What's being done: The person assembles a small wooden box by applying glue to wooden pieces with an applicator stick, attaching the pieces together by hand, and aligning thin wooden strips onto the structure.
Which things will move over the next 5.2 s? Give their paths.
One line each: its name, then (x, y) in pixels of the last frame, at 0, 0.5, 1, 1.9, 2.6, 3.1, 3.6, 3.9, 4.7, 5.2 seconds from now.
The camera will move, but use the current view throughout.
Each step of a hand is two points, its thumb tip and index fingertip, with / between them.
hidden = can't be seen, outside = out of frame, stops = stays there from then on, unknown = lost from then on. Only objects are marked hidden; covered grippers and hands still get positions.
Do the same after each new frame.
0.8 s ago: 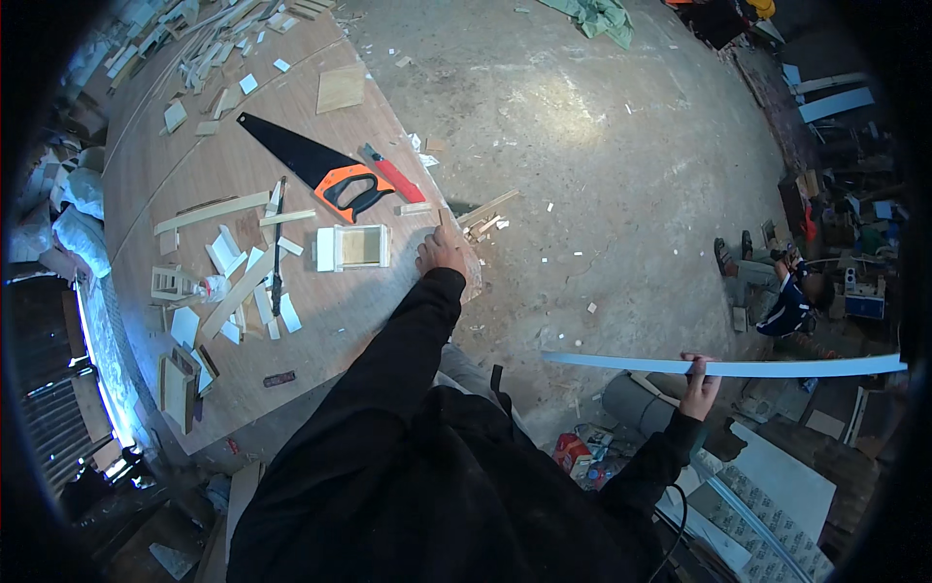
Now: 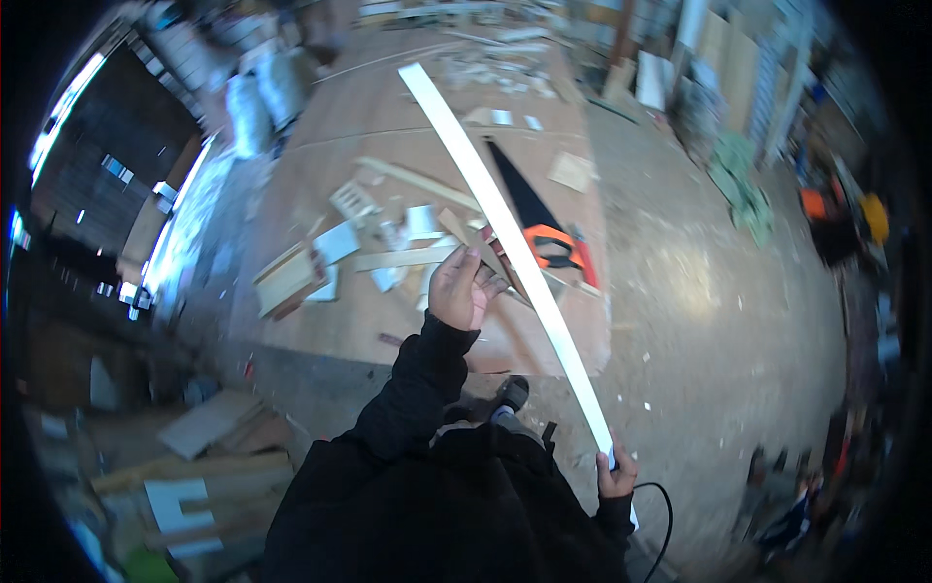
long white strip: (527, 270) (329, 363) (296, 390) (535, 236) (574, 231) (472, 215) (465, 210) (467, 195) stops
short thin wooden strip: (488, 258) hidden hidden (279, 381) (291, 392) (301, 386) (306, 402) (315, 400) (373, 330) (378, 320)
left hand: (469, 248)/(486, 235) (212, 336)/(230, 306) (175, 363)/(188, 335) (260, 369)/(269, 359) (274, 375)/(284, 367) (287, 369)/(297, 366) (293, 393)/(303, 391) (302, 390)/(312, 390) (357, 305)/(367, 302) (367, 311)/(387, 315)
right hand: (600, 455)/(611, 433) (531, 458)/(532, 433) (520, 456)/(520, 431) (554, 385)/(568, 366) (555, 214)/(578, 198) (464, 220)/(481, 196) (456, 213)/(473, 201) (459, 207)/(474, 193) (406, 248)/(395, 239) (381, 278)/(379, 279)

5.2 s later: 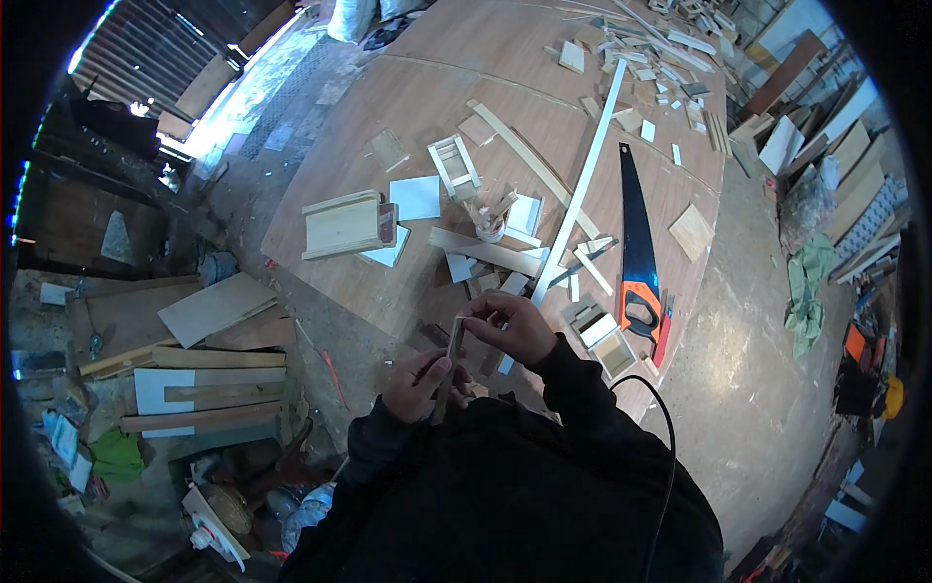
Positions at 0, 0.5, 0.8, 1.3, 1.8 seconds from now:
short thin wooden strip: (449, 369) (389, 323) (363, 293) (395, 282) (387, 266)
left hand: (440, 355)/(459, 356) (392, 319)/(403, 307) (364, 282)/(374, 269) (396, 269)/(410, 266) (388, 252)/(400, 252)
right hand: (469, 324)/(464, 317) (407, 295)/(401, 267) (391, 278)/(395, 254) (411, 260)/(419, 240) (476, 246)/(476, 234)

